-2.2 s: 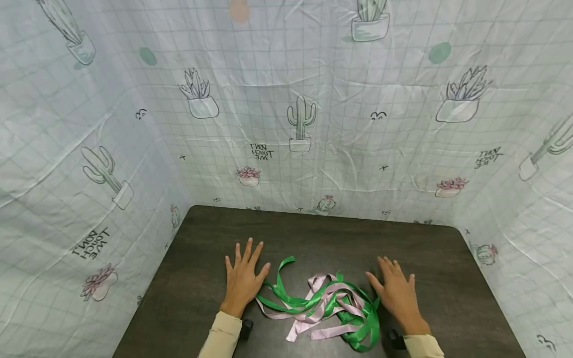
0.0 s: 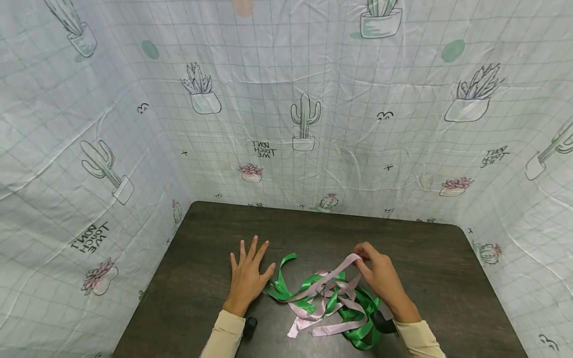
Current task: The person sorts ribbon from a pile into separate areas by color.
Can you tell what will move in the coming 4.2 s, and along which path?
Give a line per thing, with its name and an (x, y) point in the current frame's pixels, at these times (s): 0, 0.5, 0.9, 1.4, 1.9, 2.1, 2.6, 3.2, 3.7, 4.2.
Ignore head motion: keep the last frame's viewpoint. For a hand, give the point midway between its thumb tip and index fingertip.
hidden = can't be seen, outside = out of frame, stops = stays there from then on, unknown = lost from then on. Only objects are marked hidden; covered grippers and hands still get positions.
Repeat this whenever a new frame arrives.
pink satin ribbon: (349, 260) (358, 241) (358, 240) (357, 241) (349, 242) (344, 246) (336, 249) (333, 245) (328, 243) (323, 240)
left hand: (281, 252) (284, 254) (308, 258) (343, 267) (331, 265) (320, 257) (308, 249) (288, 242) (264, 234) (239, 231)
right hand: (362, 256) (375, 235) (375, 233) (375, 231) (371, 233) (372, 237) (378, 244) (395, 246) (410, 248) (424, 246)

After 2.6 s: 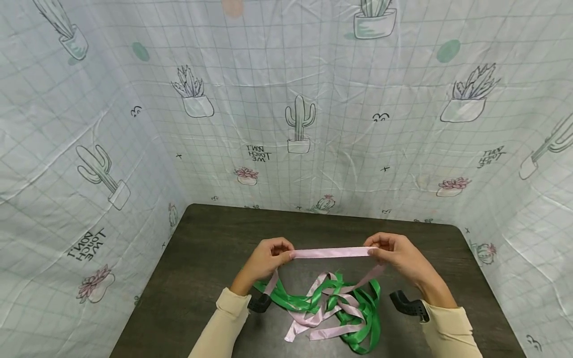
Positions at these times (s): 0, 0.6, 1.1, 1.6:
pink satin ribbon: (333, 253) (330, 249) (325, 247) (320, 244)
left hand: (305, 253) (284, 246) (259, 239) (234, 236)
right hand: (375, 247) (392, 249) (407, 251) (422, 249)

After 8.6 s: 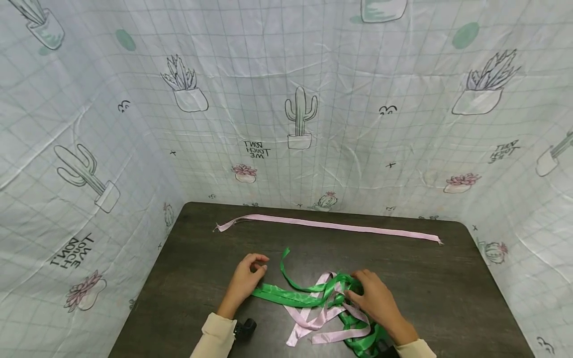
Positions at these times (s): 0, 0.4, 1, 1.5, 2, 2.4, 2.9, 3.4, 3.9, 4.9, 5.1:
pink satin ribbon: (340, 297) (340, 297) (345, 290) (361, 257) (373, 234) (368, 236) (367, 236) (367, 236) (360, 249) (344, 258) (339, 257)
left hand: (278, 262) (288, 269) (291, 271) (291, 270) (294, 268) (321, 266) (356, 276) (361, 274) (347, 275) (306, 262) (294, 256)
right hand: (356, 284) (349, 292) (358, 287) (372, 255) (387, 229) (382, 233) (380, 231) (379, 229) (383, 240) (395, 249) (399, 253)

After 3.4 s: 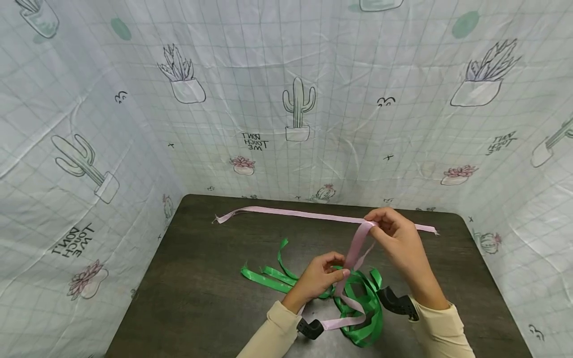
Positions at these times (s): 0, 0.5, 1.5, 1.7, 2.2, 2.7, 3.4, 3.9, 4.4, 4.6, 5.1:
pink satin ribbon: (364, 228) (357, 241) (341, 250) (336, 248) (326, 241) (323, 236) (323, 231) stops
left hand: (358, 265) (344, 266) (304, 254) (292, 248) (264, 235) (249, 227) (245, 222) (255, 216) (263, 215) stops
right hand: (375, 221) (379, 231) (391, 241) (396, 245) (407, 243) (414, 240) (419, 232) (413, 228) (410, 232) stops

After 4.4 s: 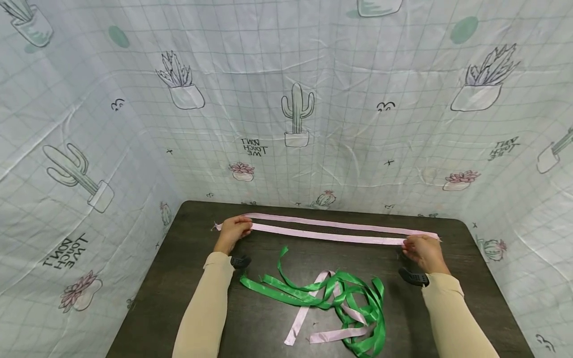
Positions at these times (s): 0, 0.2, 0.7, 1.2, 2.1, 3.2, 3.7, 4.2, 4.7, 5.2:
pink satin ribbon: (329, 272) (329, 272) (329, 272) (329, 272) (329, 272) (329, 272) (329, 272) (336, 289) (344, 299) (356, 270)
left hand: (262, 222) (262, 222) (262, 223) (260, 222) (251, 222) (296, 283) (299, 290) stops
right hand: (412, 239) (410, 239) (411, 239) (412, 240) (424, 244) (363, 301) (356, 319) (360, 315) (361, 299) (371, 269)

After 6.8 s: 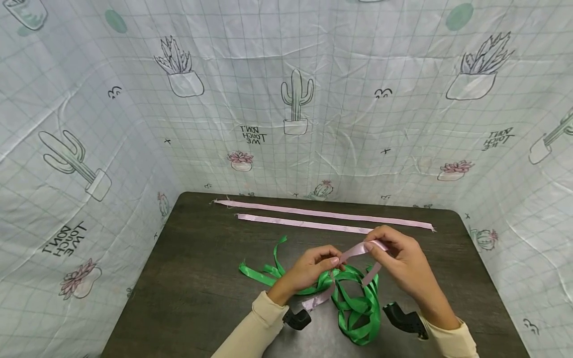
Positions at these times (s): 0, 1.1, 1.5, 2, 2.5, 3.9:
pink satin ribbon: (347, 254) (332, 233) (327, 229) (324, 227) stops
left hand: (351, 260) (278, 233) (262, 225) (247, 218) (244, 215) (249, 219)
right hand: (374, 244) (405, 230) (408, 231) (413, 231) (415, 232) (408, 229)

